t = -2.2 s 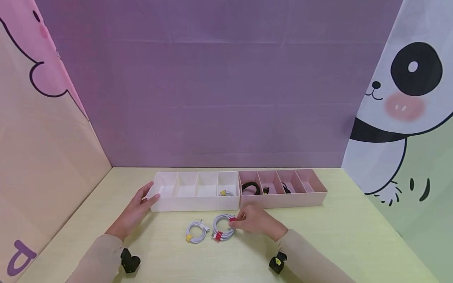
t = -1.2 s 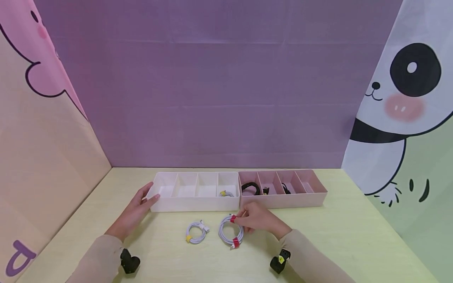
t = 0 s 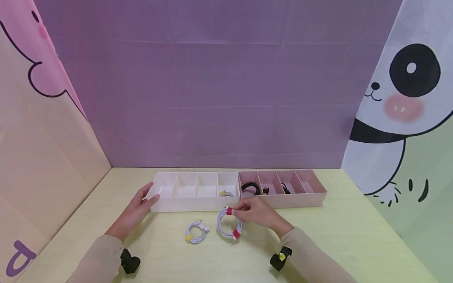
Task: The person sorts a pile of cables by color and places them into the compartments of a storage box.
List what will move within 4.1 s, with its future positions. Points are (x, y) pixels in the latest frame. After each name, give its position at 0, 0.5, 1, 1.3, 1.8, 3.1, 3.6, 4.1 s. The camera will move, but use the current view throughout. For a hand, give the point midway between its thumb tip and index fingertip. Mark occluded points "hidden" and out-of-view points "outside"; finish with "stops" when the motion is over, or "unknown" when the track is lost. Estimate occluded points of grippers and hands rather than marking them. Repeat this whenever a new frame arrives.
coiled white cable with red ties: (229, 223) (228, 217) (225, 210) (223, 205) (218, 196) (213, 183) (211, 182) (210, 182)
right hand: (228, 212) (226, 205) (224, 199) (222, 195) (218, 187) (213, 175) (211, 174) (210, 174)

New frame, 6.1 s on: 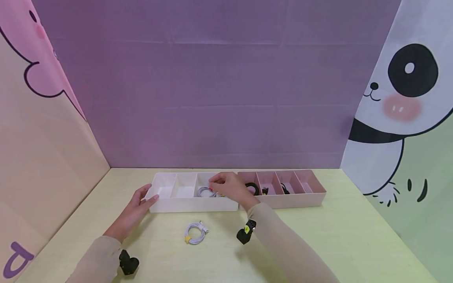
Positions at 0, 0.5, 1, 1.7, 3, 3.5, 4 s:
right hand: (203, 184) (199, 191) (197, 199) (197, 215) (193, 225) stops

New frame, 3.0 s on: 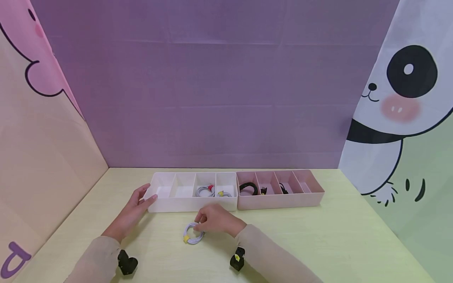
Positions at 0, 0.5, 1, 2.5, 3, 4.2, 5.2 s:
coiled white cable with yellow tie: (194, 233) (194, 233) (193, 233) (190, 224) (188, 214) (185, 194) (184, 186)
right hand: (191, 225) (191, 224) (190, 223) (190, 214) (189, 208) (187, 191) (186, 184)

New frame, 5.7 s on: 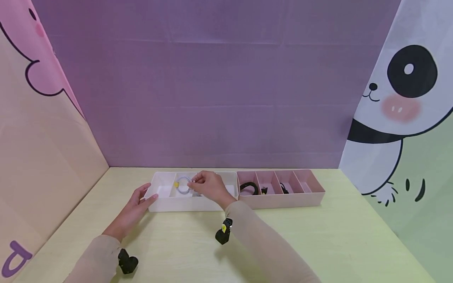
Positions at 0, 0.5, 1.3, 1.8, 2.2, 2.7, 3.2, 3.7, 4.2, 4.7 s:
right hand: (185, 183) (185, 182) (190, 183) (196, 185) (199, 188) (205, 192) (212, 196) (223, 197) (241, 197) (254, 196)

